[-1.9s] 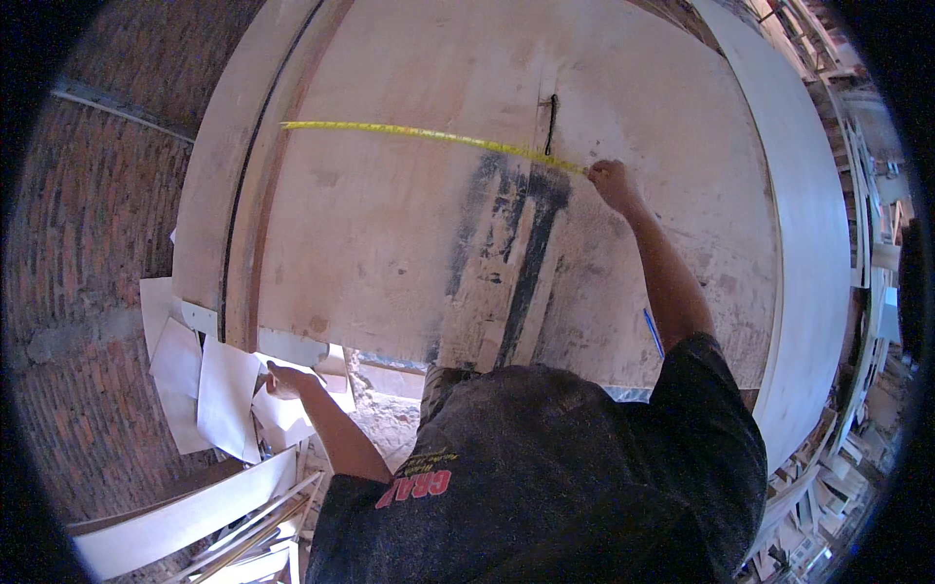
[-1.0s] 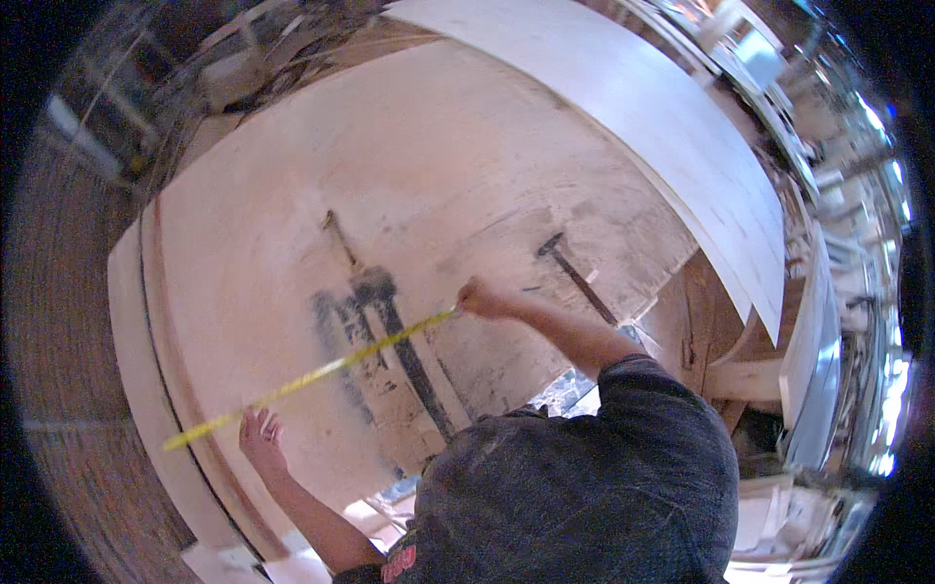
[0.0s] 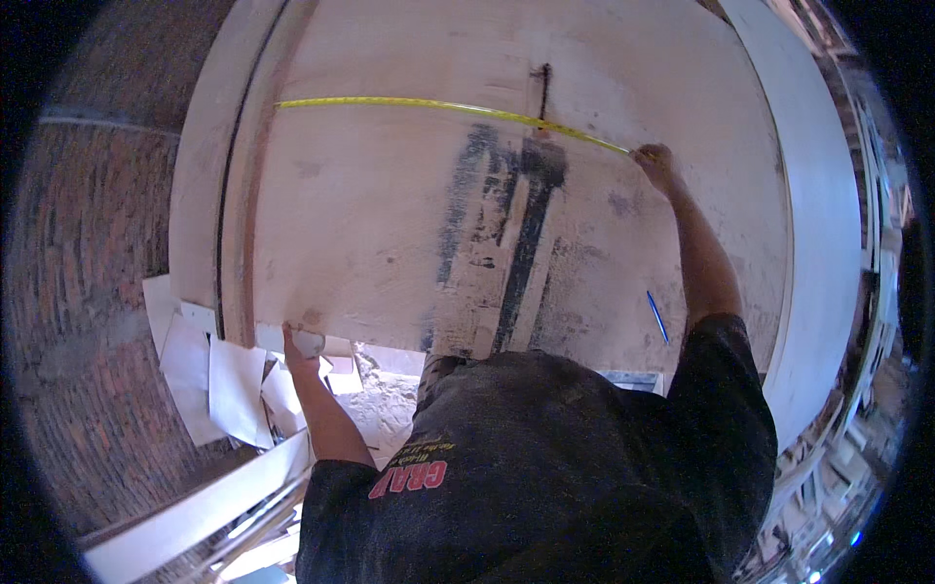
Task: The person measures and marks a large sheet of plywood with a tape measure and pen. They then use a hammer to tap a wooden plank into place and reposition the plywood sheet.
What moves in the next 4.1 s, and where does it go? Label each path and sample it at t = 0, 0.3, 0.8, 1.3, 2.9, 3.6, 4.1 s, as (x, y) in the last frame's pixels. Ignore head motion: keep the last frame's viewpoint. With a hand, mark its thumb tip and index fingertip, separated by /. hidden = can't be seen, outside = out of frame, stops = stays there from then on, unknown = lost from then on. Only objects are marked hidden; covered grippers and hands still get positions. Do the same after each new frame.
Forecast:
yellow tape measure: (637, 153) (640, 156) (645, 153) (634, 147) (628, 143) (633, 142) (605, 166)
long wooden plank (saw fence): (251, 146) (277, 124) (280, 116) (275, 118) (284, 109) (240, 169) (199, 231)
left hand: (289, 317)/(301, 307) (286, 319)/(293, 311) (283, 320)/(291, 310) (273, 315)/(283, 305) (270, 315)/(280, 308) (278, 315)/(295, 313) (289, 304)/(298, 309)
right hand: (636, 158)/(643, 159) (637, 158)/(644, 158) (639, 154)/(644, 154) (630, 145)/(636, 147) (623, 143)/(629, 142) (624, 151)/(629, 148) (609, 164)/(610, 165)

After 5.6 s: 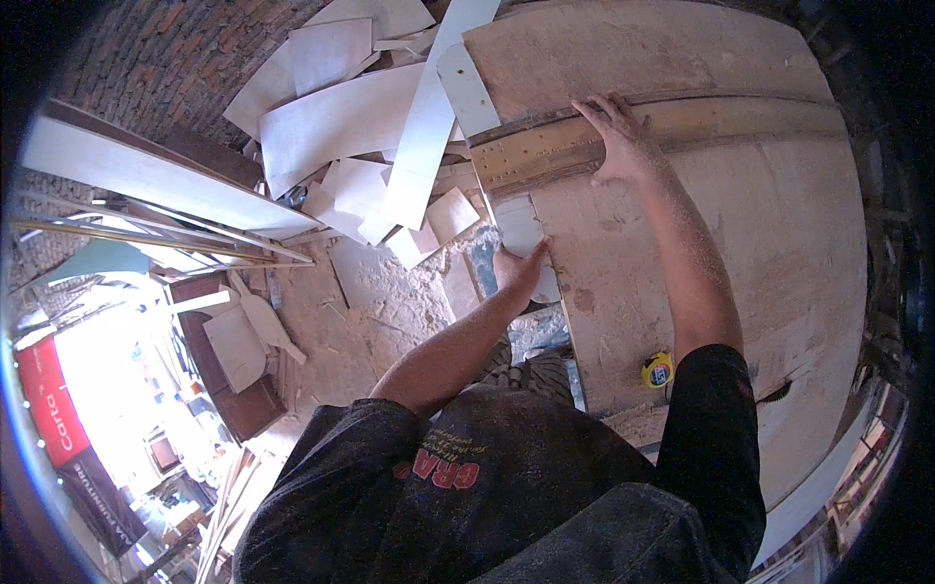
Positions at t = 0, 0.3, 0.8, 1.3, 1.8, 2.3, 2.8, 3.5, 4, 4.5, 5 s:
hammer: hidden hidden hidden (657, 530) (663, 514) (707, 355) (654, 140) (668, 147) (810, 163) (826, 139) (818, 125)
long wooden plank (saw fence): (665, 123) (669, 123) (649, 132) (692, 122) (653, 136) (686, 135) (674, 130) (691, 124) (729, 120) stops
left hand: (546, 242)/(524, 241) (544, 244)/(524, 244) (543, 236)/(546, 236) (519, 208)/(524, 216) (488, 210)/(422, 182) (553, 194)/(525, 109) (620, 188)/(593, 104) (611, 185)/(588, 106) (602, 181)/(583, 107) (597, 182)/(583, 107) (595, 183)/(578, 108)
right hand: (606, 180)/(582, 103) (604, 177)/(581, 102) (612, 181)/(616, 126) (681, 489)/(685, 497) (659, 508)/(659, 513) (687, 380)/(704, 366) (657, 193)/(670, 161) (663, 193)/(675, 170) (787, 190)/(795, 186) (808, 158)/(821, 152) (801, 140)/(804, 135)

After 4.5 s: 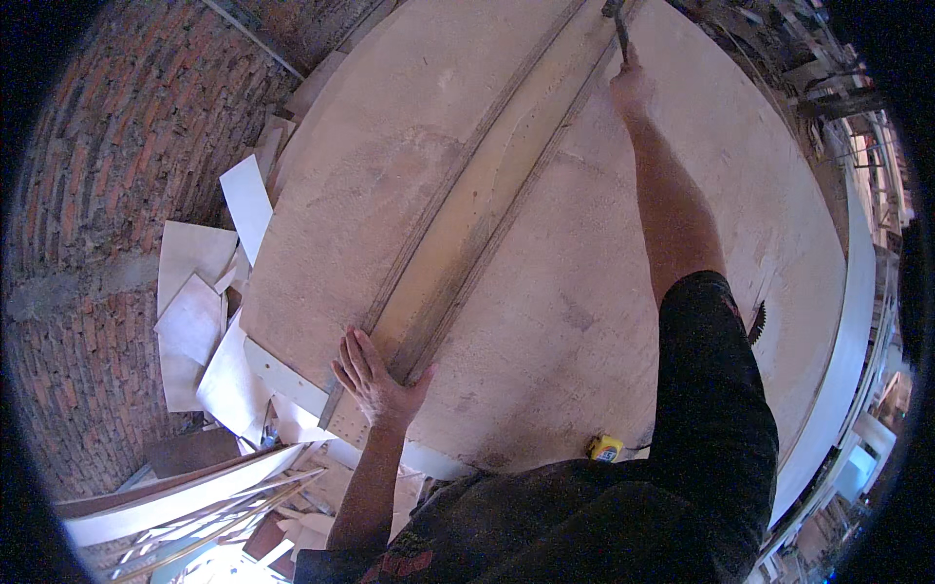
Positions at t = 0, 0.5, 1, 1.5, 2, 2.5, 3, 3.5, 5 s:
yellow tape measure: (605, 448) (605, 448) (605, 448) (605, 448) (596, 439) (636, 487) (447, 415) (316, 269) (370, 392)
hammer: (621, 29) (600, 30) (499, 164) stops
blue pen: (711, 484) (711, 484) (711, 484) (711, 484) (704, 469) (674, 443) (467, 424) hidden hidden
long wooden plank (saw fence): (489, 175) (483, 185) (478, 200) stops
left hand: (429, 366)/(358, 332) (429, 366)/(357, 333) (426, 345)/(355, 314) (535, 420)/(531, 393) (573, 429)/(585, 405) (628, 471)/(636, 444) (473, 395)/(469, 370) (335, 253)/(310, 234) (707, 488)/(721, 476)
right hand: (619, 65)/(626, 42) (595, 62)/(595, 48) (539, 395)/(541, 382) (665, 484)/(669, 479) (699, 474)/(704, 472) (664, 449)/(668, 439) (536, 476)/(544, 463) (576, 491)/(584, 483) (540, 546)/(538, 543)

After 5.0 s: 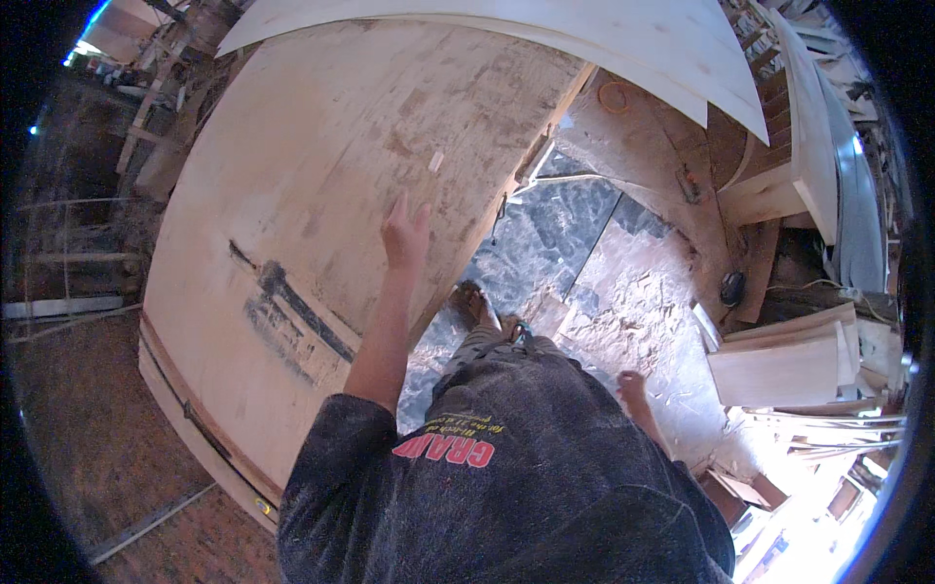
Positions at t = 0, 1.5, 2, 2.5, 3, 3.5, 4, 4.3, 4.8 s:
black power cord with plug: (498, 216) hidden (547, 241) (579, 247) (553, 248) (529, 227) (522, 230) (532, 229) (536, 223)
left hand: (421, 212)/(400, 194) (480, 428)/(461, 428) (448, 421)/(436, 416) (439, 375)/(428, 367) (462, 354)/(447, 346) (487, 388)/(476, 385) (495, 392)/(485, 388) (487, 363)/(475, 355) (507, 293)/(493, 289)
right hand: (615, 373)/(616, 370) (491, 246)/(488, 253) (571, 276)/(581, 282) (653, 273)/(646, 275) (603, 227)/(601, 227) (524, 199)/(520, 200) (511, 202)/(509, 204) (508, 201)/(512, 205) (633, 286)/(635, 286)

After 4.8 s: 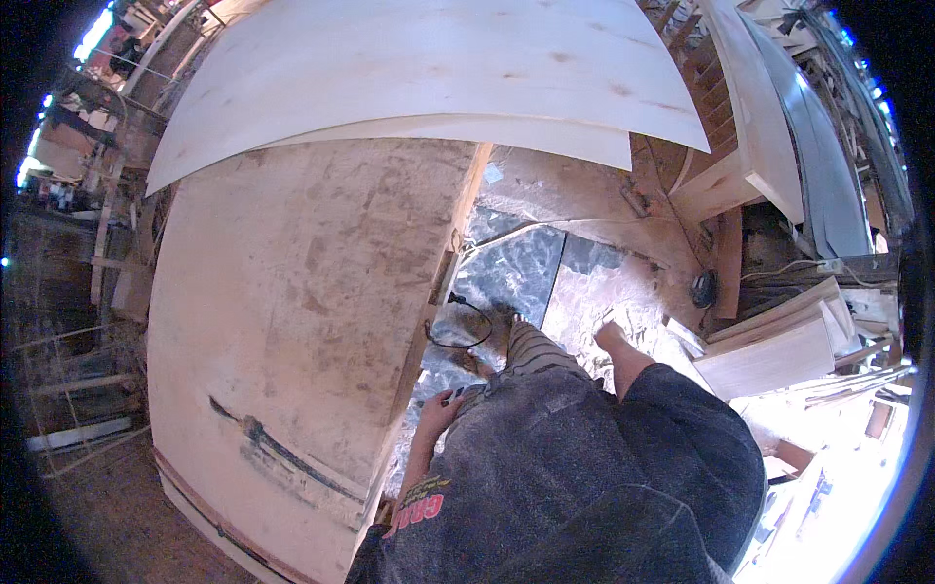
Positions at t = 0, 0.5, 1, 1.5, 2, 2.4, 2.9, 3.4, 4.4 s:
large pale plywood sheet: (453, 66) (453, 66) (453, 66) (454, 56) (445, 59) (458, 99) (506, 131) (479, 140) (479, 140)
left hand: (463, 399)/(452, 392) (492, 363)/(477, 360) (511, 366)/(494, 370) (527, 366)/(511, 374) (517, 374)/(502, 377) (503, 406)/(490, 409) (495, 424)/(484, 427) (550, 430)/(543, 430) (496, 541)/(501, 539)
right hand: (598, 343)/(601, 341) (630, 280)/(633, 284) (696, 155)/(706, 150) (696, 138)/(693, 143) (698, 176)/(697, 181) (684, 248)/(684, 256) (674, 265)/(686, 270) (574, 206)/(581, 204) (398, 470)/(400, 465)

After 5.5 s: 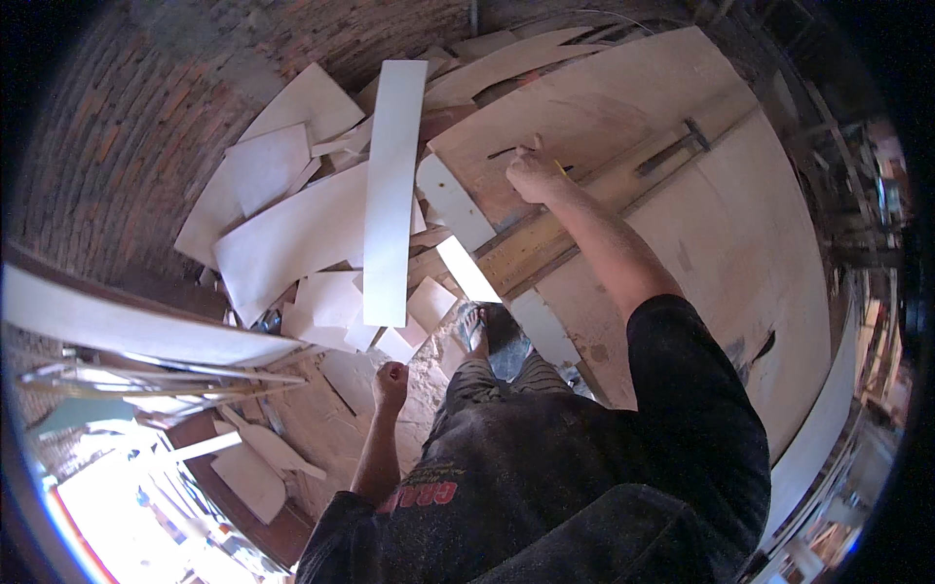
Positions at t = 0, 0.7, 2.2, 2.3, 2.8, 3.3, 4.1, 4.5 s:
yellow tape measure: (526, 155) (527, 168) (545, 180) stops
blue pen: hidden (559, 193) (504, 211) (504, 211) (504, 211) hidden hidden hidden
large pale plywood sheet: (818, 438) (818, 438) (818, 438) (818, 438) (818, 438) (818, 438) (678, 572) (671, 583)
left hand: (406, 367)/(402, 368) (419, 330)/(416, 328) (444, 357)/(442, 350) (457, 368)/(453, 357) (534, 439)/(535, 425) (584, 515)/(589, 501) (588, 576)/(579, 568) outside/(591, 583)
right hand: (524, 181)/(524, 178) (516, 183)/(518, 164) (478, 310)/(487, 303) (496, 354)/(505, 349) (572, 514)/(579, 515) (520, 580)/(518, 578) outside outside

